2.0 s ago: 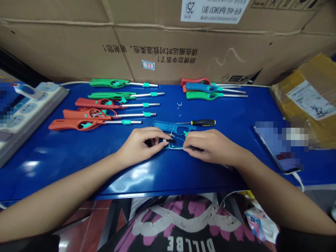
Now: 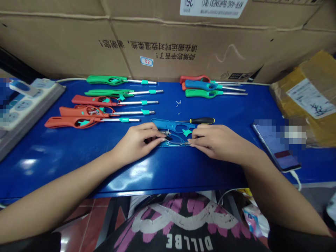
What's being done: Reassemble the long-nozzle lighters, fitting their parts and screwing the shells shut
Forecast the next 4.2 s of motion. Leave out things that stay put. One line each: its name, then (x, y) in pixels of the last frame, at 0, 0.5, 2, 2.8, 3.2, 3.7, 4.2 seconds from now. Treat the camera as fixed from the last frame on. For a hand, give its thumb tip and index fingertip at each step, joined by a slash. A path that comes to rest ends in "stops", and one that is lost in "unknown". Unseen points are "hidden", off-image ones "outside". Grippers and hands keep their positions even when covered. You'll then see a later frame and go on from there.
teal plastic trigger piece: (187, 132) (186, 132) (182, 136) (176, 141) (175, 140) (176, 140) (175, 143)
left hand: (164, 139)/(167, 138) (163, 140)/(169, 138) (162, 143)/(170, 146) (165, 141)/(167, 140) stops
right hand: (191, 144)/(193, 148) (194, 136)/(191, 138) (186, 136)/(181, 138) (181, 145)/(186, 146) (184, 143)/(186, 147) (185, 144)/(186, 148) (187, 147)/(187, 151)

